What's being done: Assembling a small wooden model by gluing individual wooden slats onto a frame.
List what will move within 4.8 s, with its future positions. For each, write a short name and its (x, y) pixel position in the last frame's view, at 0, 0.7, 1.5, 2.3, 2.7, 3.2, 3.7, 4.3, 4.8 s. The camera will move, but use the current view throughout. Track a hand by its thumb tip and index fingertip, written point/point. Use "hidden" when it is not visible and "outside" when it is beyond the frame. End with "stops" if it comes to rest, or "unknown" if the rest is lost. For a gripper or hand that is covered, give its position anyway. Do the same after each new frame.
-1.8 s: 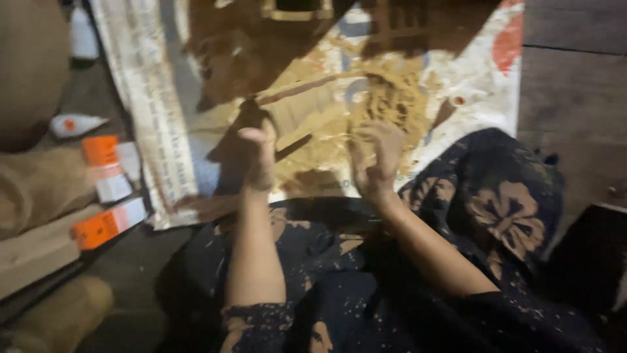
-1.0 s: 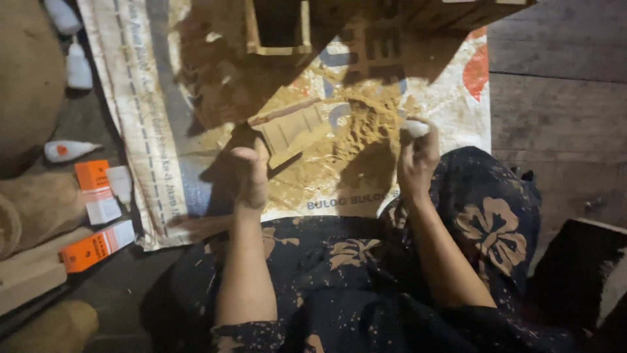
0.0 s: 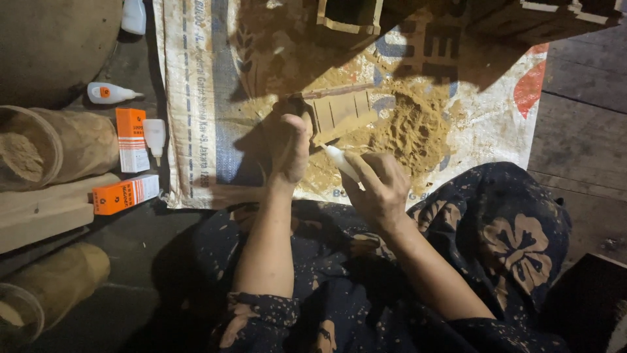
white glue bottle: (344, 163) (337, 164) (334, 164) (333, 165) (336, 163) (344, 160) (351, 156) (360, 152) (368, 149)
left hand: (301, 120)/(321, 109) (298, 110)/(315, 91) (297, 109)/(318, 90) (305, 108)/(327, 95) (287, 99)/(317, 82) (296, 101)/(312, 87) (301, 102)/(319, 83) (285, 113)/(318, 85) (284, 116)/(318, 87)
right hand: (348, 165)/(349, 159) (344, 168)/(342, 161) (342, 168)/(338, 168) (339, 168)/(343, 178) (341, 167)/(346, 178) (350, 166)/(350, 166) (360, 163)/(358, 159) (369, 158)/(367, 155) (375, 153)/(372, 150)

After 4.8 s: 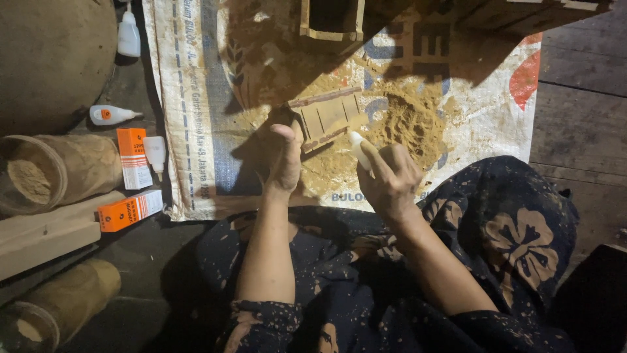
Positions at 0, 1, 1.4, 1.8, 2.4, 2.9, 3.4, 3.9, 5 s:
small slatted wooden box: (326, 119) (326, 119) (327, 119) (328, 118) (327, 116) (330, 119) (292, 104) (319, 103) (345, 139)
white glue bottle: (361, 151) (372, 146) (379, 142) (361, 153) (333, 166) (434, 120) (483, 124) (476, 131) (476, 131)
left hand: (273, 124)/(308, 93) (278, 124)/(308, 100) (279, 125)/(306, 101) (287, 123)/(314, 92) (281, 110)/(311, 92) (288, 119)/(312, 104) (305, 138)/(300, 137) (324, 142)/(309, 146) (306, 139)/(311, 142)
right hand: (370, 154)/(365, 151) (378, 151)/(374, 144) (383, 145)/(379, 139) (367, 158)/(363, 154) (344, 172)/(340, 170) (428, 125)/(440, 121) (476, 124)/(490, 121) (478, 146)/(536, 127) (362, 164)/(374, 153)

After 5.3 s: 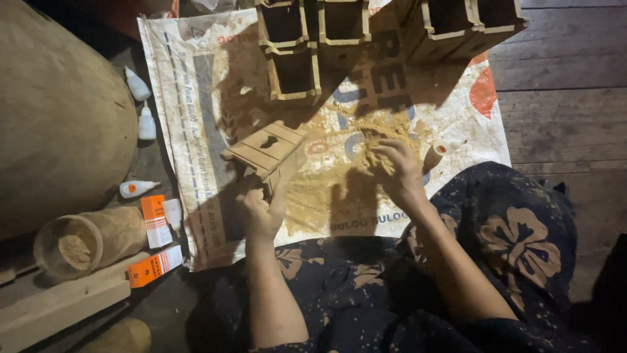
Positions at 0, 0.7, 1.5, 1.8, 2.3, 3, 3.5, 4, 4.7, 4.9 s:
small slatted wooden box: (266, 154) (307, 164) (325, 175) (327, 176) (326, 176) (325, 176) (325, 175) (324, 176) (324, 183) (322, 172)
left hand: (283, 187)/(279, 194) (321, 190)/(264, 141) (322, 209)/(300, 147) (330, 205)/(303, 147) (331, 199)/(292, 146) (332, 199)/(290, 145) (331, 197)/(302, 149) (335, 192)/(305, 148) (308, 175)/(311, 154) (302, 169)/(306, 158)
right hand: (370, 165)/(372, 153) (378, 144)/(382, 145) (345, 159)/(349, 150) (350, 150)/(348, 150) (372, 166)/(357, 157) (360, 166)/(345, 156) (380, 150)/(377, 148) (383, 148)/(384, 152) (330, 164)/(336, 166) (326, 174)/(329, 173)

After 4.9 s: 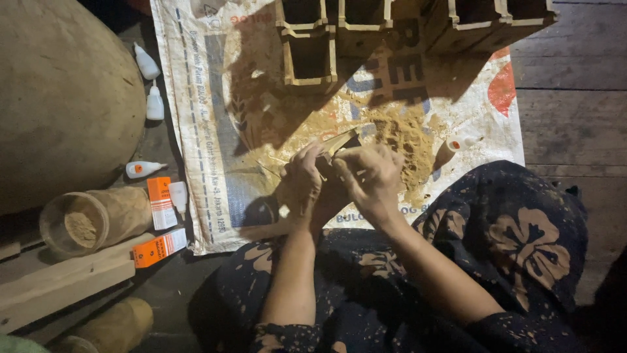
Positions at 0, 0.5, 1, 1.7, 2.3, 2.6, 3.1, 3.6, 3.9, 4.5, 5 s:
small slatted wooden box: (333, 162) (339, 160) (334, 175) (336, 156) (333, 156) (333, 156) (333, 155) (327, 158) stops
left hand: (312, 157)/(318, 146) (339, 206)/(303, 131) (324, 200)/(325, 140) (334, 170)/(310, 134) (318, 171)/(305, 132) (324, 176)/(306, 131) (327, 176)/(297, 131) (329, 183)/(295, 129) (336, 182)/(290, 130) (337, 183)/(291, 130) (335, 185)/(300, 129)
right hand: (339, 163)/(341, 163) (352, 175)/(349, 166) (346, 180)/(344, 183) (332, 180)/(331, 182) (343, 182)/(335, 181) (336, 190)/(335, 193) (341, 189)/(318, 183) (386, 166)/(386, 166) (385, 168)/(388, 168) (360, 176)/(359, 174) (358, 172)/(360, 166)

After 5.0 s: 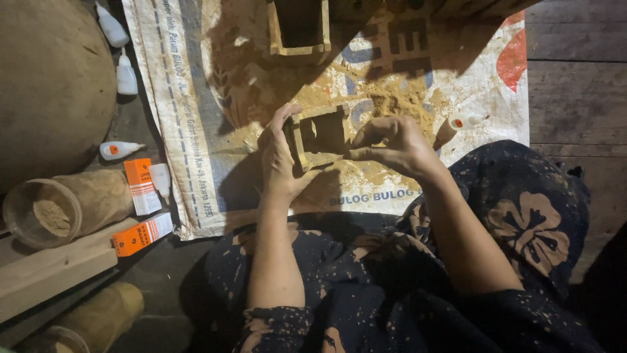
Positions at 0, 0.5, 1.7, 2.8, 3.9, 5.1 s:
small slatted wooden box: (319, 138) (316, 138) (321, 145) (321, 146) (321, 145) (331, 144)
left hand: (329, 167)/(290, 106) (330, 164)/(281, 104) (314, 176)/(296, 110) (316, 174)/(295, 111) (312, 177)/(298, 113) (329, 166)/(308, 116)
right hand: (354, 154)/(356, 148) (348, 151)/(352, 141) (362, 128)/(363, 125) (374, 120)/(372, 117) (357, 111)/(357, 104) (390, 116)/(387, 124)

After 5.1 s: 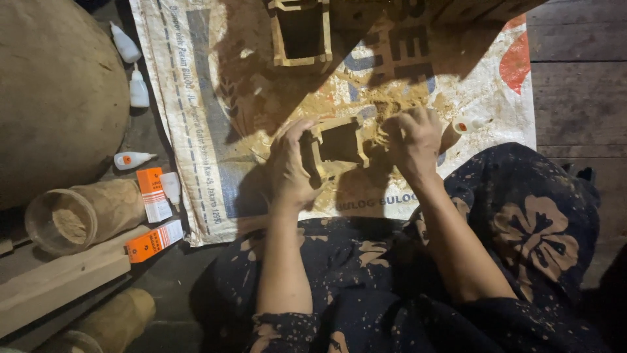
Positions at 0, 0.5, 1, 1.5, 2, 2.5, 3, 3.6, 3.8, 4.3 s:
small slatted wooden box: (334, 149) (327, 146) (327, 143) (332, 143) (333, 149) (322, 144) (318, 147) (321, 143) stops
white glue bottle: (467, 126) (467, 126) (467, 126) (467, 126) (467, 126) (467, 126) (475, 124) (384, 129) (378, 130) (369, 130)
left hand: (333, 171)/(311, 123) (322, 153)/(317, 124) (306, 138)/(317, 123) (323, 154)/(311, 127) (330, 170)/(309, 125) (332, 171)/(299, 121) (334, 170)/(292, 122) (333, 172)/(295, 121) (335, 171)/(294, 120) (331, 169)/(294, 120)
right hand: (392, 120)/(389, 128) (336, 139)/(338, 139) (326, 146)/(323, 148) (343, 145)/(330, 141) (387, 141)/(394, 143) (405, 139)/(414, 140) (459, 121)/(475, 115) (380, 133)/(387, 116) (377, 133)/(382, 120) (375, 130)/(373, 122)

